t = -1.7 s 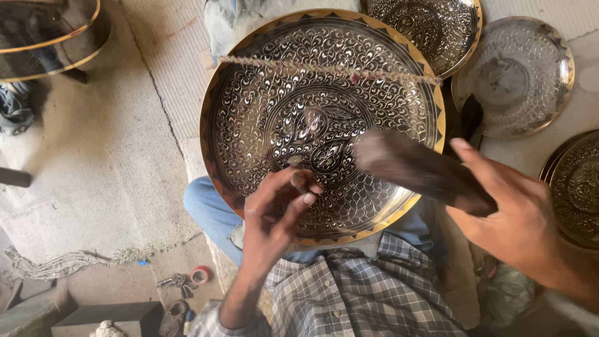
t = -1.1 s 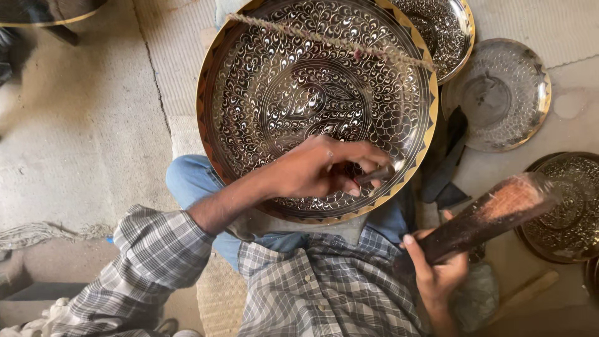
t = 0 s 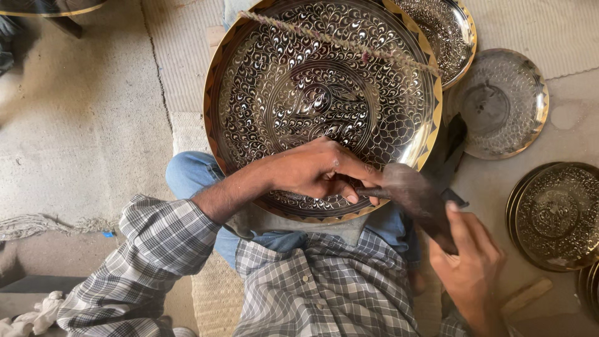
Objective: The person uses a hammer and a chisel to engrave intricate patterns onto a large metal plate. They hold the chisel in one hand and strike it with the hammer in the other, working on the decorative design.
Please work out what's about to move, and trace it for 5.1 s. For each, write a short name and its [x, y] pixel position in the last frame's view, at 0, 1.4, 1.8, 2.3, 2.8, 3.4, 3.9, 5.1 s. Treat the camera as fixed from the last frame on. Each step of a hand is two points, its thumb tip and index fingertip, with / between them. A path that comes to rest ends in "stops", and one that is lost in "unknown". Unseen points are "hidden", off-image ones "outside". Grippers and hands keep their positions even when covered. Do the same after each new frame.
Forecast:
dark wooden mallet stick: [423, 206] [448, 207] [511, 219] [510, 249] [428, 196] [436, 193] [472, 190] [447, 214]
small metal chisel: [369, 192] [373, 193] [375, 188] [377, 190] [377, 185] [381, 184] [382, 186] [387, 186]
left hand: [343, 185]/[387, 183] [353, 191]/[392, 186] [359, 188]/[391, 177] [360, 188]/[393, 182] [366, 188]/[392, 173] [366, 186]/[394, 175] [361, 184]/[393, 173] [374, 195]/[409, 183]
right hand: [435, 237]/[451, 206] [445, 237]/[477, 198] [443, 226]/[477, 220] [458, 229]/[533, 223] [440, 226]/[454, 198] [449, 220]/[466, 185] [441, 216]/[464, 183] [390, 232]/[415, 219]

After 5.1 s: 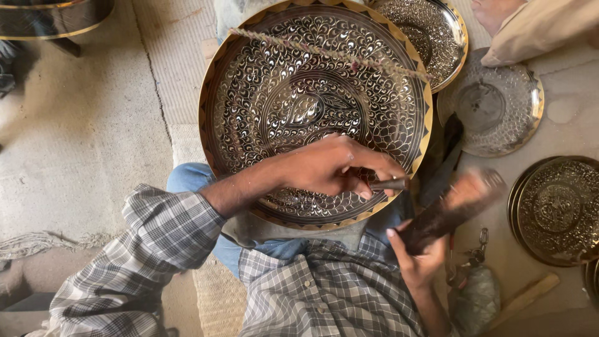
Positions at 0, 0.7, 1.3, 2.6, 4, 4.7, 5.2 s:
dark wooden mallet stick: [449, 212] [433, 222] [432, 222] [477, 222] [418, 236] [485, 265] [411, 221]
small metal chisel: [386, 184] [383, 199] [380, 204] [387, 197] [360, 218] [364, 210] [359, 208]
left hand: [374, 194]/[407, 180] [368, 204]/[405, 199] [371, 210]/[403, 204] [356, 192]/[404, 187] [345, 221]/[377, 218] [350, 219]/[383, 204] [350, 220]/[378, 202]
right hand: [392, 232]/[417, 218] [435, 242]/[456, 233] [440, 240]/[459, 226] [457, 231]/[480, 222] [412, 249]/[442, 237] [425, 246]/[438, 246] [421, 244]/[436, 216]

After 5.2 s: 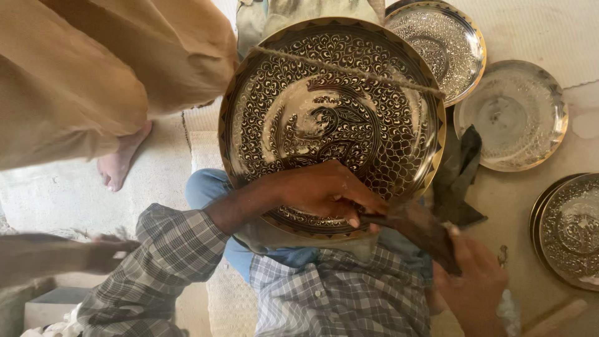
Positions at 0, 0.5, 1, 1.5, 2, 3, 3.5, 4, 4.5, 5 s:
dark wooden mallet stick: [426, 234] [474, 240] [425, 237] [460, 263] [507, 262] [420, 206] [460, 194] [423, 207] [473, 204] [441, 215]
small metal chisel: [373, 219] [377, 222] [372, 222] [377, 199] [374, 212] [372, 204] [375, 205] [373, 207] [375, 211] [365, 196]
left hand: [363, 231]/[392, 214] [356, 223]/[392, 217] [360, 223]/[392, 217] [362, 219]/[389, 186] [359, 222]/[389, 205] [357, 210]/[384, 200] [362, 221]/[387, 192] [363, 220]/[388, 198] [360, 222]/[384, 198] [360, 211]/[377, 182]
right hand: [435, 258]/[452, 231] [435, 256]/[449, 242] [435, 259]/[451, 229] [404, 248]/[414, 243] [446, 253]/[475, 243] [431, 242]/[451, 205] [435, 236]/[468, 191] [435, 242]/[453, 201] [438, 240]/[467, 201] [401, 233]/[424, 215]

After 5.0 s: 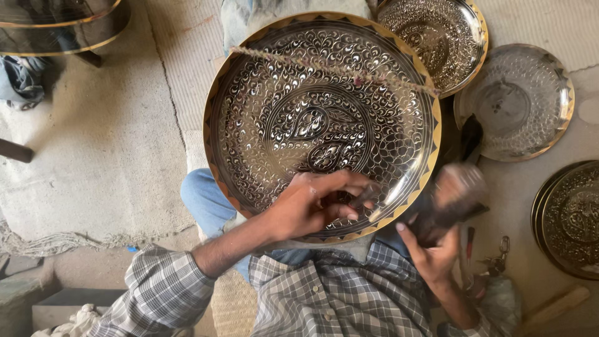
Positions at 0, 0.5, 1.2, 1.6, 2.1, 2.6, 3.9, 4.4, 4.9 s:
dark wooden mallet stick: [445, 206] [412, 196] [511, 180] [415, 184] [434, 179] [418, 184] [446, 163] [442, 146] [507, 106]
small metal chisel: [363, 197] [365, 202] [366, 192] [365, 194] [368, 195] [367, 195] [354, 185] [359, 185] [345, 181]
left hand: [358, 212]/[375, 182] [355, 211]/[377, 188] [356, 206]/[372, 178] [357, 206]/[374, 178] [358, 207]/[375, 178] [361, 207]/[377, 181] [355, 207]/[356, 170] [352, 203]/[362, 173] [349, 199]/[345, 170]
right hand: [403, 225]/[426, 207] [436, 230]/[454, 193] [448, 222]/[489, 181] [439, 219]/[452, 178] [444, 224]/[456, 169] [444, 224]/[457, 172] [447, 205]/[484, 147] [455, 205]/[460, 139] [466, 181]/[489, 111]

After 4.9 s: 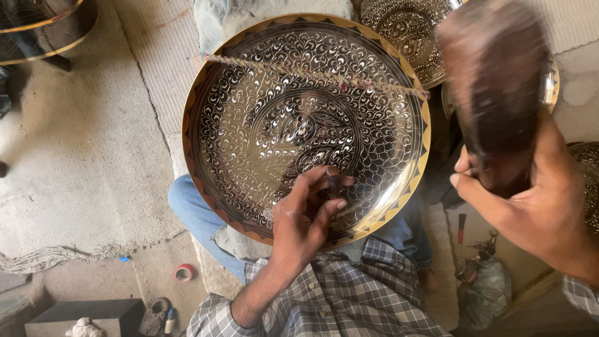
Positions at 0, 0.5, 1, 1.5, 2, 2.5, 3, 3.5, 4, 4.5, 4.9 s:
dark wooden mallet stick: [496, 98] [390, 146] [386, 169] [399, 140] [383, 170] [392, 159] [418, 126] [382, 155] [383, 162] [380, 157] [380, 167]
small metal chisel: [333, 182] [333, 181] [327, 190] [337, 183] [334, 191] [314, 186] [318, 184] [320, 183] [324, 183] [325, 183] [325, 190]
left hand: [339, 200]/[333, 171] [337, 199]/[332, 171] [340, 200]/[334, 174] [341, 201]/[336, 172] [339, 201]/[336, 177] [327, 201]/[317, 172] [327, 201]/[318, 174] [328, 199]/[323, 171] [329, 202]/[326, 172] [331, 202]/[329, 172] [330, 203]/[322, 175]
right hand: [456, 176]/[478, 105] [440, 192]/[410, 139] [441, 192]/[410, 135] [439, 193]/[411, 128] [440, 189]/[415, 132] [436, 194]/[421, 140] [432, 179]/[439, 125] [432, 187]/[401, 132] [443, 188]/[399, 139] [438, 187]/[402, 131] [432, 180]/[402, 130]

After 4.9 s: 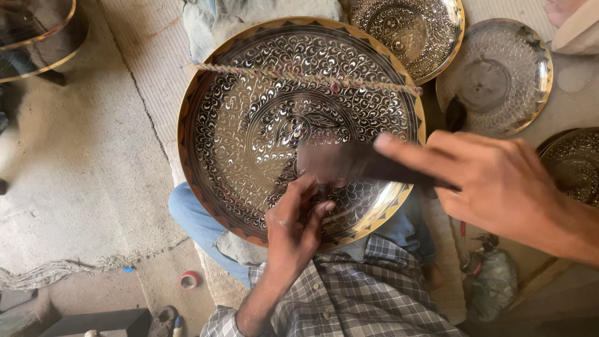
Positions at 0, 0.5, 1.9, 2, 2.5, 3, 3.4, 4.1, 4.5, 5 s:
dark wooden mallet stick: [376, 165] [381, 153] [369, 155] [370, 152] [367, 154] [379, 146] [382, 143] [383, 161] [505, 211] [486, 218]
small metal chisel: [323, 191] [312, 185] [312, 184] [312, 181] [314, 183] [316, 180] [319, 180] [319, 186] [249, 169] [369, 198]
left hand: [328, 203]/[319, 175] [322, 200]/[318, 175] [323, 196]/[314, 170] [323, 196]/[314, 170] [323, 195]/[315, 167] [323, 195]/[318, 171] [327, 194]/[322, 168] [324, 195]/[316, 171] [263, 191]/[249, 155] [357, 215]/[386, 182]
right hand: [428, 175]/[395, 127] [431, 181]/[400, 128] [430, 174]/[403, 127] [435, 173]/[390, 134] [430, 168]/[391, 119] [427, 172]/[391, 127] [442, 174]/[397, 131] [442, 176]/[400, 138] [420, 207]/[490, 166] [422, 238]/[438, 234]

